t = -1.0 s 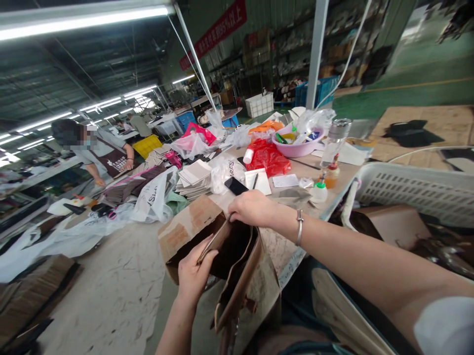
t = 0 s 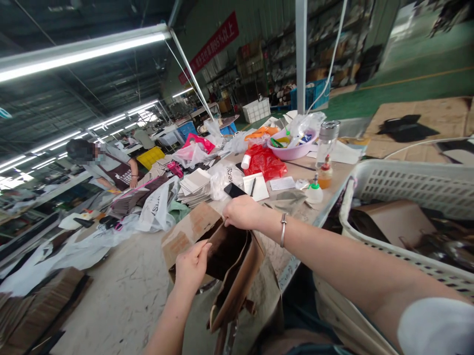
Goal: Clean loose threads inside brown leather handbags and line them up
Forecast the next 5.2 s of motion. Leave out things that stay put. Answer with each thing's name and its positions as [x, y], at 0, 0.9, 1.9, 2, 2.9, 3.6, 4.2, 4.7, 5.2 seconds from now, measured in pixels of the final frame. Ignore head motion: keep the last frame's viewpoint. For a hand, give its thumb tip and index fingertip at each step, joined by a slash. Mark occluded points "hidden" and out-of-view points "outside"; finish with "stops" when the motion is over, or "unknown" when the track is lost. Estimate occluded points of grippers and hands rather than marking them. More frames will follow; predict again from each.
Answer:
left hand: [210, 247]/[212, 243] [223, 226]/[223, 231] [232, 221]/[235, 219] [232, 221]/[235, 219] [236, 218]/[235, 217] [238, 220]/[239, 220] [240, 219]/[238, 222] [241, 220]/[239, 219] [240, 216]/[243, 214]
right hand: [226, 223]/[230, 220] [236, 221]/[226, 207] [237, 212]/[238, 214] [238, 213]/[238, 214] [260, 203]/[256, 196] [257, 219]/[254, 215] [245, 212]/[247, 217] [244, 211]/[246, 213] [245, 211]/[246, 213]

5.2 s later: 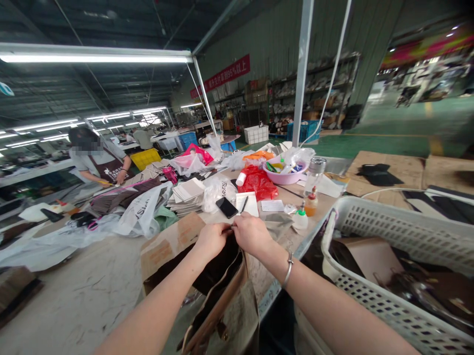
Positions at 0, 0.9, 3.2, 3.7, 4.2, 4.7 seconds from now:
brown leather handbag: [220, 288] [216, 284] [228, 281] [231, 279] [232, 278] [239, 268]
left hand: [230, 231]/[233, 229] [230, 226]/[228, 229] [195, 267]/[195, 231] [233, 252]/[238, 244] [237, 234]/[231, 238] [236, 229]/[230, 234]
right hand: [236, 226]/[237, 228] [258, 249]/[257, 243] [285, 261]/[274, 245] [270, 258]/[266, 247] [274, 234]/[273, 237] [269, 235]/[266, 215]

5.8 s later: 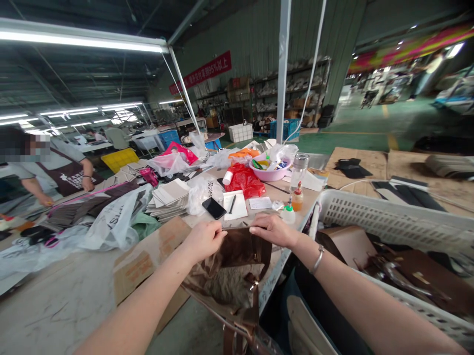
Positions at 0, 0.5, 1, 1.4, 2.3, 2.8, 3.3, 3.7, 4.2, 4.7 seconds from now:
left hand: [225, 232]/[219, 240] [224, 232]/[220, 238] [225, 240]/[224, 230] [193, 252]/[205, 216] [214, 240]/[213, 235] [214, 239]/[217, 237] [216, 236]/[219, 235] [217, 237]/[219, 239] [218, 234]/[218, 238] [214, 234]/[216, 235]
right hand: [251, 230]/[249, 232] [239, 228]/[245, 233] [231, 231]/[236, 232] [234, 231]/[241, 232] [238, 239]/[247, 243] [238, 240]/[246, 243] [238, 239]/[245, 242] [238, 239]/[246, 242] [237, 242]/[245, 242] [226, 244]/[234, 240]

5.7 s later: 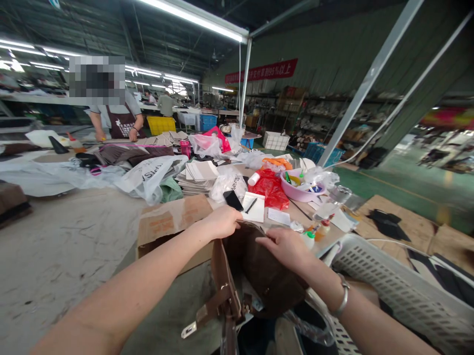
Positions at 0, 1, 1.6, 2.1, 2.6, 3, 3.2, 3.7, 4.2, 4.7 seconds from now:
brown leather handbag: [253, 274] [252, 275] [251, 283] [251, 285] [248, 286] [246, 285] [242, 285] [247, 289] [248, 288] [253, 284]
left hand: [238, 226]/[240, 228] [240, 235]/[240, 223] [236, 242]/[239, 228] [249, 230]/[244, 234] [249, 228]/[246, 232] [247, 228]/[244, 233] [244, 237]/[246, 220] [246, 228]/[240, 235] [247, 222]/[239, 233] [239, 232]/[240, 222]
right hand: [259, 238]/[265, 243] [254, 228]/[256, 234] [263, 233]/[257, 232] [259, 234]/[256, 230] [258, 230]/[259, 234] [254, 234]/[251, 224] [255, 231]/[252, 231] [258, 228]/[257, 230] [254, 231]/[253, 225] [256, 226]/[257, 229]

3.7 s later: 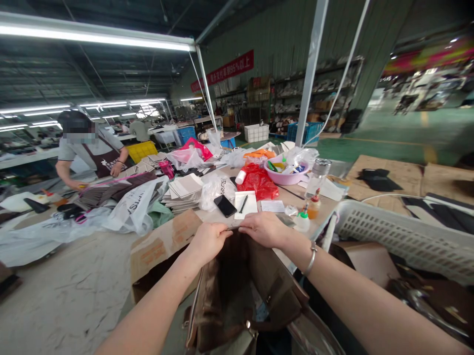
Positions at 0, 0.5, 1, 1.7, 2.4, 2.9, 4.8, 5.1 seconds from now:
brown leather handbag: [243, 294] [243, 293] [249, 286] [248, 283] [245, 285] [246, 286] [249, 280] [248, 287]
left hand: [230, 232]/[227, 241] [230, 226]/[225, 240] [224, 239]/[224, 228] [219, 221]/[217, 228] [221, 227]/[214, 238] [225, 230]/[213, 235] [222, 228]/[222, 230] [205, 218]/[213, 219]
right hand: [241, 229]/[243, 231] [238, 234]/[238, 227] [239, 227]/[243, 230] [235, 227]/[239, 227] [234, 225]/[237, 227] [230, 231]/[236, 228] [223, 224]/[230, 225] [286, 222]/[271, 217]

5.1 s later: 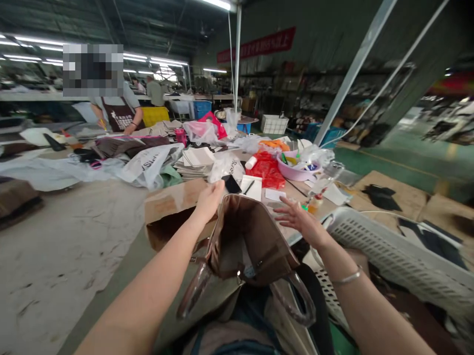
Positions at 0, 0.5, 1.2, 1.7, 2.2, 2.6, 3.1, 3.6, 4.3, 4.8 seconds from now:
brown leather handbag: [248, 245] [234, 242] [247, 224] [380, 227] [410, 320] outside outside outside outside outside
left hand: [224, 182]/[227, 187] [198, 295]/[199, 271] [250, 284]/[257, 268] [239, 231]/[254, 229] [308, 242]/[321, 242] [397, 279]/[404, 284] [414, 314]/[409, 293] [420, 324]/[424, 331] outside/[460, 352] outside
right hand: [294, 202]/[279, 198] [276, 343]/[264, 308] [251, 288]/[254, 260] outside outside outside outside unknown

